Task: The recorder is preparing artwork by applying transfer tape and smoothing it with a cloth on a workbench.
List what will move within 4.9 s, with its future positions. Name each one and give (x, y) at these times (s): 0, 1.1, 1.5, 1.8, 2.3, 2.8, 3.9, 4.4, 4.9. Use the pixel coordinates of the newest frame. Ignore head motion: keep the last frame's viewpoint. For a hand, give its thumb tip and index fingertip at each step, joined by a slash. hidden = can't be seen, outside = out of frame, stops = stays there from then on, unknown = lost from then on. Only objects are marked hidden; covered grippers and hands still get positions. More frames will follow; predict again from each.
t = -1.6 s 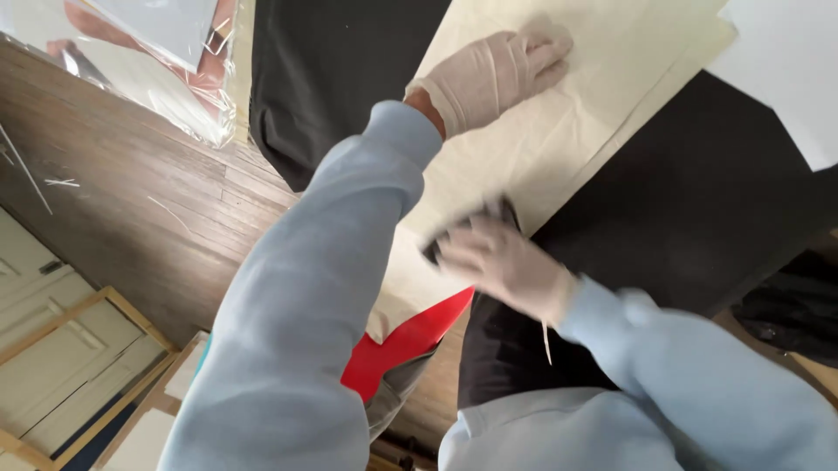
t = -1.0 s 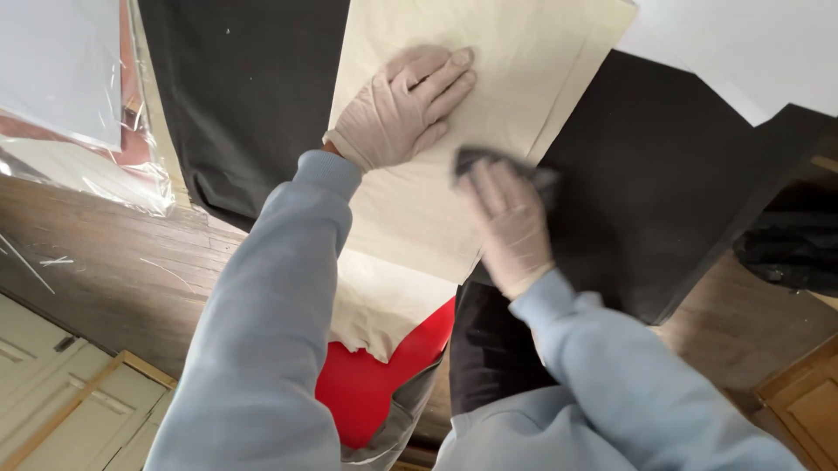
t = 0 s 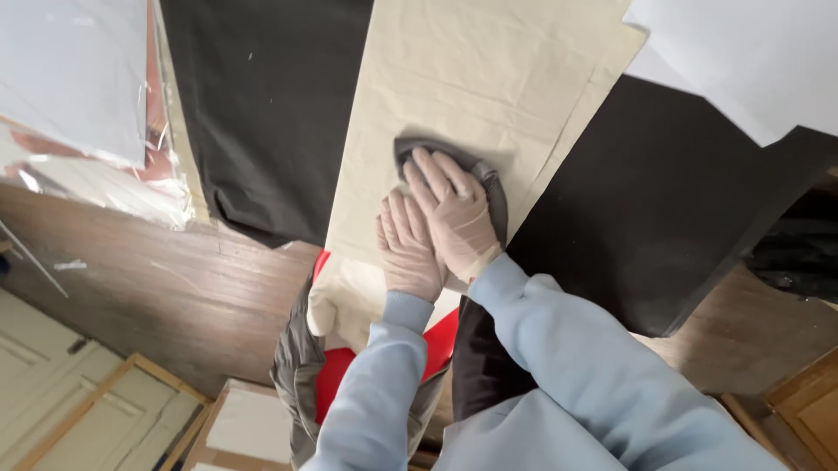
dark grey wiping cloth: (453, 170) (489, 26) (415, 80) (412, 13) (403, 125) (310, 311) (437, 268) (696, 210) (688, 199)
folded beige fabric: (471, 111) (471, 111) (471, 111) (471, 111) (471, 111) (471, 111) (471, 111) (462, 112) (311, 118)
left hand: (445, 238)/(406, 198) (452, 230)/(412, 190) (458, 237)/(421, 197) (454, 235)/(418, 192) (547, 229)/(510, 185) (536, 236)/(487, 184) (452, 96)/(470, 64) (402, 149)/(323, 104) (195, 153)/(187, 127)
right hand: (429, 205)/(413, 168) (481, 107)/(453, 83) (426, 110)/(388, 85) (439, 29)/outside (426, 149)/(388, 108) (366, 290)/(332, 281) (450, 294)/(423, 291) (687, 232)/(674, 211) (662, 236)/(658, 215)

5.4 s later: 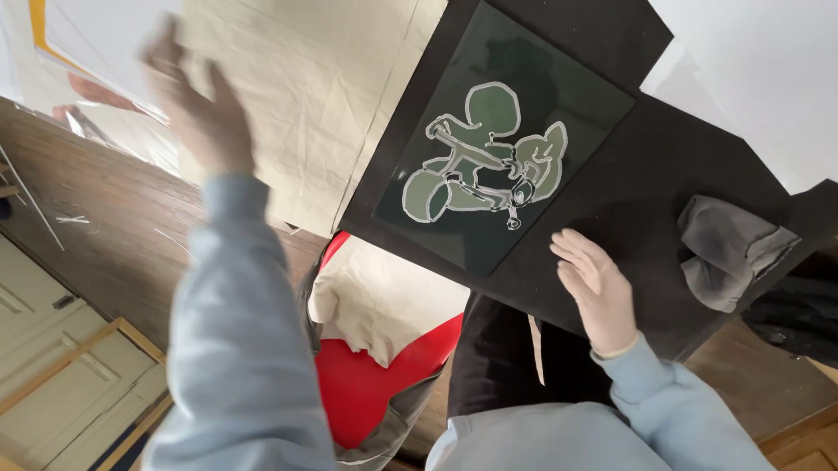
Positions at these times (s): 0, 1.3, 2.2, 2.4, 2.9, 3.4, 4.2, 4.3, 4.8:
dark green glossy art print: (500, 147) (517, 152) (539, 148) (549, 134) (554, 131) (548, 133) (547, 187) (543, 186) (544, 80)
left hand: (218, 68)/(187, 27) (401, 188)/(405, 160) (413, 214)/(418, 182) (417, 207)/(420, 173) (421, 197)/(423, 160) (416, 198)/(419, 158) (401, 255)/(407, 212) (407, 252)/(414, 210) (398, 131)/(406, 78)
right hand: (564, 272)/(568, 234) (572, 243)/(580, 212) (616, 246)/(620, 212) (629, 231)/(637, 195) (667, 205)/(669, 158) (666, 210)/(672, 160) (667, 292)/(707, 213) (659, 291)/(702, 203) (604, 175)/(615, 130)

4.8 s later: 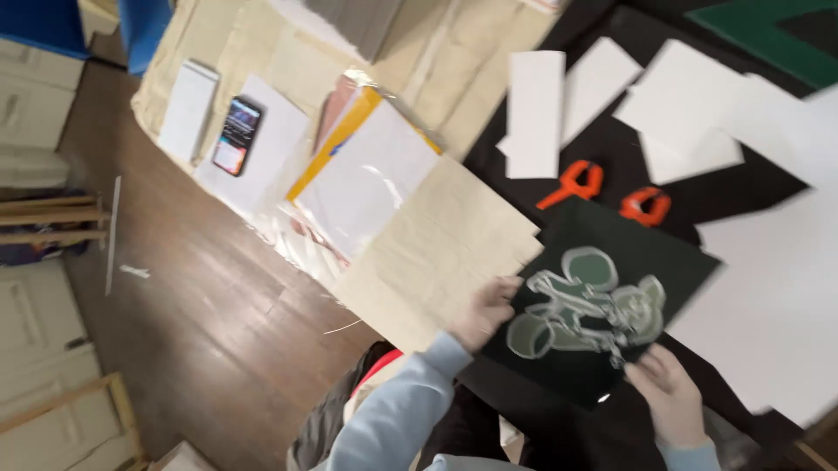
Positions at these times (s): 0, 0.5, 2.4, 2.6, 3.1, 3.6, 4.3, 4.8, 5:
dark green glossy art print: (596, 304) (537, 322) (550, 308) stops
glossy white sheet: (812, 141) (812, 141) (729, 18) outside (602, 28) (603, 82) outside outside outside
left hand: (507, 314)/(518, 285) (481, 308)/(497, 294) (565, 251)/(558, 205) (595, 160)/(597, 126) (548, 161)/(549, 153) (538, 169)/(543, 159) outside outside outside
right hand: (630, 373)/(637, 344) (700, 362)/(714, 356) (814, 71)/(804, 42) (740, 26)/(751, 10) (651, 151)/(678, 112) (655, 183)/(673, 144) outside outside outside

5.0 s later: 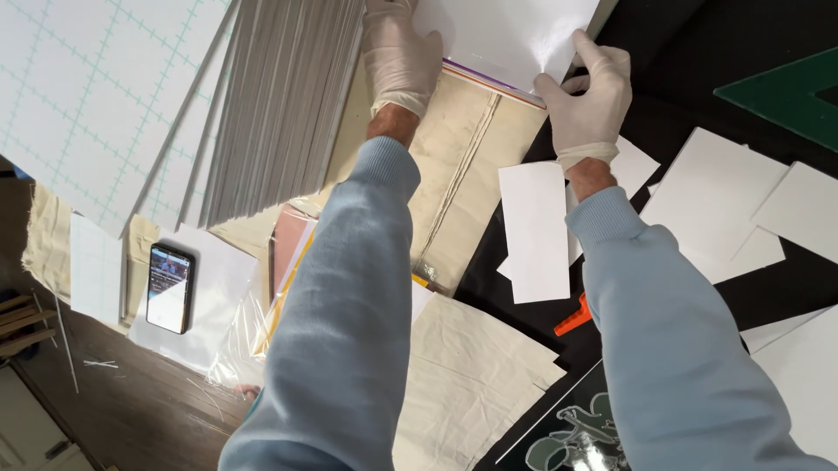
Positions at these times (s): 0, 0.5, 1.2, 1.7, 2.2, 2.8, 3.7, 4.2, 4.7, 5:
dark green glossy art print: (576, 438) (576, 438) (576, 438) (586, 436) outside (784, 119) (519, 28) (516, 36) (516, 41) (511, 48)
glossy white sheet: (508, 33) (503, 39) (575, 154) (575, 154) (575, 154) (575, 154) hidden hidden hidden hidden
left hand: (433, 34)/outside (429, 39)/outside (529, 425)/(522, 392) (533, 452)/(520, 418) outside/(597, 450) (518, 234)/(531, 176) (435, 2)/(434, 14) (435, 19)/(425, 7) (437, 4)/(431, 13) (450, 1)/(441, 16)
right hand: (543, 79)/(582, 29) (538, 81)/(571, 37) (668, 462)/(673, 446) outside outside/(664, 457) (773, 212)/(787, 151) outside (581, 3)/outside outside (579, 15)/(583, 9)

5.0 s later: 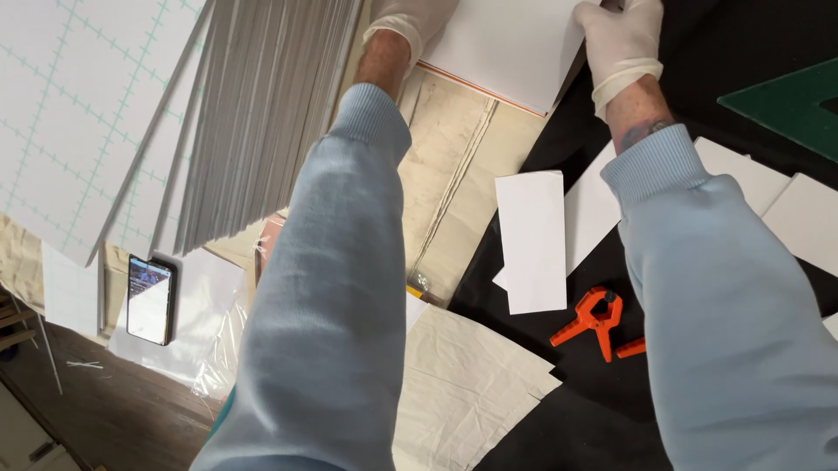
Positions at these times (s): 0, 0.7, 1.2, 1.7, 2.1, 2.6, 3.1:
dark green glossy art print: (508, 42) (503, 34) outside stops
white board with green grid: (85, 102) (85, 102) (85, 102) (122, 12) outside outside outside
right hand: (581, 8)/(586, 2) (591, 5)/outside (667, 186)/(677, 154) (689, 363)/(674, 339) (650, 389)/(638, 370) outside/(674, 447) outside

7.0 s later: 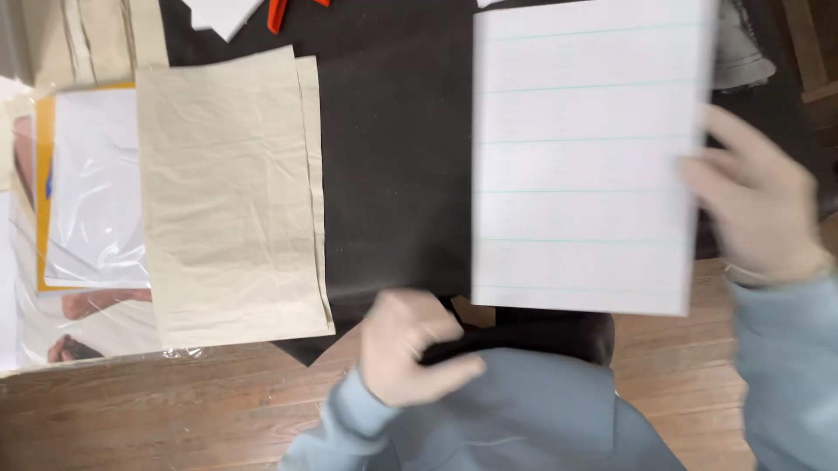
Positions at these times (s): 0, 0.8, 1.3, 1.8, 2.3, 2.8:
white board with green grid: (589, 154) (446, 182) stops
left hand: (490, 374)/(469, 332) (413, 329)/(511, 253) (498, 413)/(511, 382) (458, 323)/(445, 251) (457, 304)/(453, 253) (457, 308)/(454, 254)
right hand: (689, 169)/(697, 110) (467, 408)/(468, 319) unknown

